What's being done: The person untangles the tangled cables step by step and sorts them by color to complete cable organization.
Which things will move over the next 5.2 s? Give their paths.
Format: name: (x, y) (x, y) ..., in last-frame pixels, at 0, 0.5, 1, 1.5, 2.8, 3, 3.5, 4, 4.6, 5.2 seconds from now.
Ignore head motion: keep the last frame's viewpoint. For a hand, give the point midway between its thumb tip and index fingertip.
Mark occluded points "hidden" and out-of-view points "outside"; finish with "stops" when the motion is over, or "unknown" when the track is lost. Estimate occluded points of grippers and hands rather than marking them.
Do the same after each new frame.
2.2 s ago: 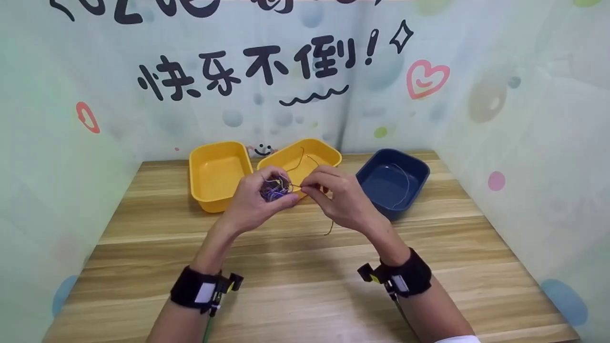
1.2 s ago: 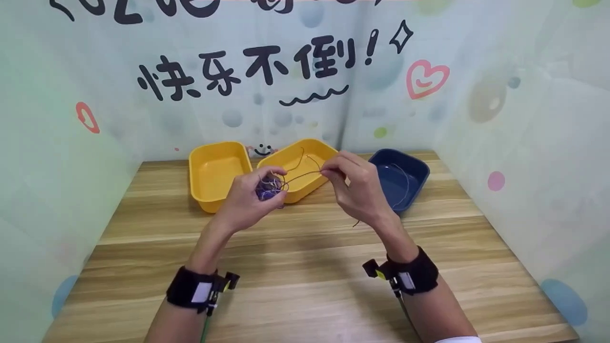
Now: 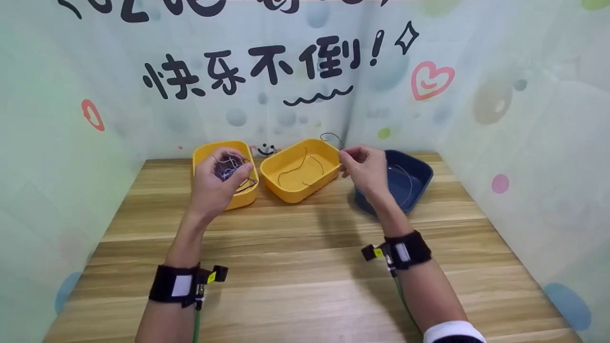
tangled bundle of colored cables: (229, 168) (239, 171) (254, 176) (268, 184) (272, 185) (275, 184) (263, 181) (265, 181) (269, 183) (247, 178)
thin black cable: (338, 146) (311, 162) stops
thin white cable: hidden hidden hidden hidden (311, 175) (314, 175) (319, 171) (298, 180) (315, 176) (319, 166)
left hand: (247, 157) (257, 159) (272, 167) (284, 176) (289, 177) (289, 173) (277, 169) (280, 171) (284, 174) (266, 169)
right hand: (337, 147) (310, 154) (315, 157) (308, 175) (324, 158) (330, 154) (333, 152) (305, 173) (315, 170) (339, 157)

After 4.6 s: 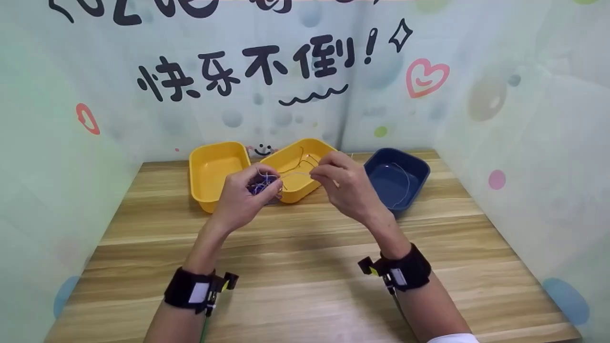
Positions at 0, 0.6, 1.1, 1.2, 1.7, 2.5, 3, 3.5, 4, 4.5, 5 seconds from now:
tangled bundle of colored cables: (264, 183) (242, 179) (242, 178) (241, 178) (242, 179) (245, 180) (249, 182) (258, 181) (268, 186) (270, 187) (263, 183)
thin white cable: (309, 175) (313, 165) (321, 169) (339, 167) (392, 168) (385, 168) (380, 177) stops
thin white cable: hidden hidden hidden hidden hidden hidden hidden hidden hidden (289, 186) (292, 169)
left hand: (279, 174) (261, 169) (261, 169) (260, 168) (261, 169) (265, 171) (268, 173) (273, 170) (280, 168) (283, 170) (276, 168)
right hand: (310, 169) (334, 156) (334, 164) (340, 161) (383, 150) (389, 183) (388, 181) (348, 162) (294, 180) (290, 181) (300, 167)

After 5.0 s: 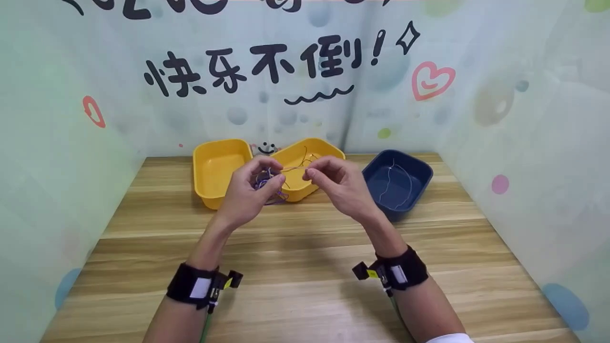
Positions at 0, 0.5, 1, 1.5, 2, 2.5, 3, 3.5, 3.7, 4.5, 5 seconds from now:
tangled bundle of colored cables: (268, 181) (254, 180) (250, 177) (250, 177) (265, 186) (262, 185) (242, 176) (233, 170) (229, 169) (226, 167) (233, 170)
thin white cable: (297, 168) (310, 161) (315, 159) (320, 165) (306, 179) (320, 172) (343, 162) (330, 163) (323, 161) (347, 160) (403, 172)
left hand: (282, 166) (273, 169) (267, 168) (269, 169) (283, 181) (278, 179) (261, 169) (251, 160) (245, 156) (240, 153) (247, 155)
right hand: (306, 166) (331, 150) (348, 146) (338, 155) (306, 175) (321, 166) (340, 157) (326, 152) (318, 146) (349, 140) (405, 160)

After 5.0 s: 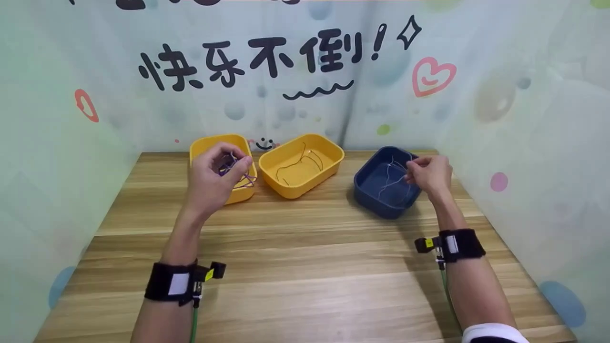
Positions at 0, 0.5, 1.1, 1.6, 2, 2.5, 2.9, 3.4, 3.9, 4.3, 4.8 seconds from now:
tangled bundle of colored cables: (232, 167) (232, 166) (256, 175) (273, 183) (280, 181) (279, 179) (278, 177) (276, 176) (273, 175) stops
left hand: (246, 152) (248, 151) (253, 145) (273, 152) (288, 162) (283, 161) (281, 161) (279, 161) (275, 159) stops
right hand: (405, 156) (407, 156) (318, 157) (283, 170) (289, 166) (304, 154) (319, 147) (316, 147) (298, 164) (311, 157) (313, 156)

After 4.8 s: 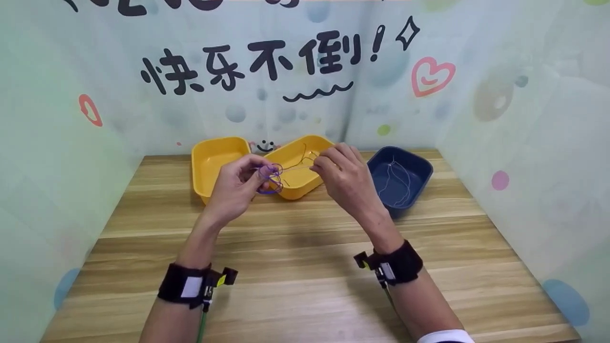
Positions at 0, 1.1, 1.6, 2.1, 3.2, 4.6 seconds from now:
left hand: (271, 162) (267, 159) (269, 162) (266, 161) (277, 157) (285, 177)
right hand: (312, 157) (331, 147) (338, 144) (336, 147) (298, 179) (311, 168)

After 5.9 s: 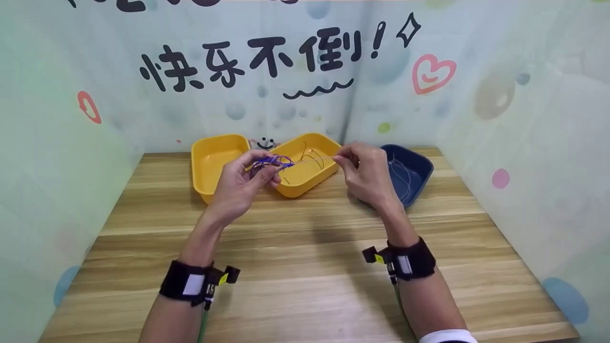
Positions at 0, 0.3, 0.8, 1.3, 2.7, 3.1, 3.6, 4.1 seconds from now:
tangled bundle of colored cables: (273, 164) (271, 166) (270, 165) (272, 164) (281, 180) (286, 187) (285, 186) (284, 182)
left hand: (275, 158) (269, 156) (270, 156) (273, 156) (293, 174) (297, 185) stops
right hand: (333, 151) (339, 148) (340, 148) (333, 143) (301, 173) (302, 172) (301, 173) (303, 166)

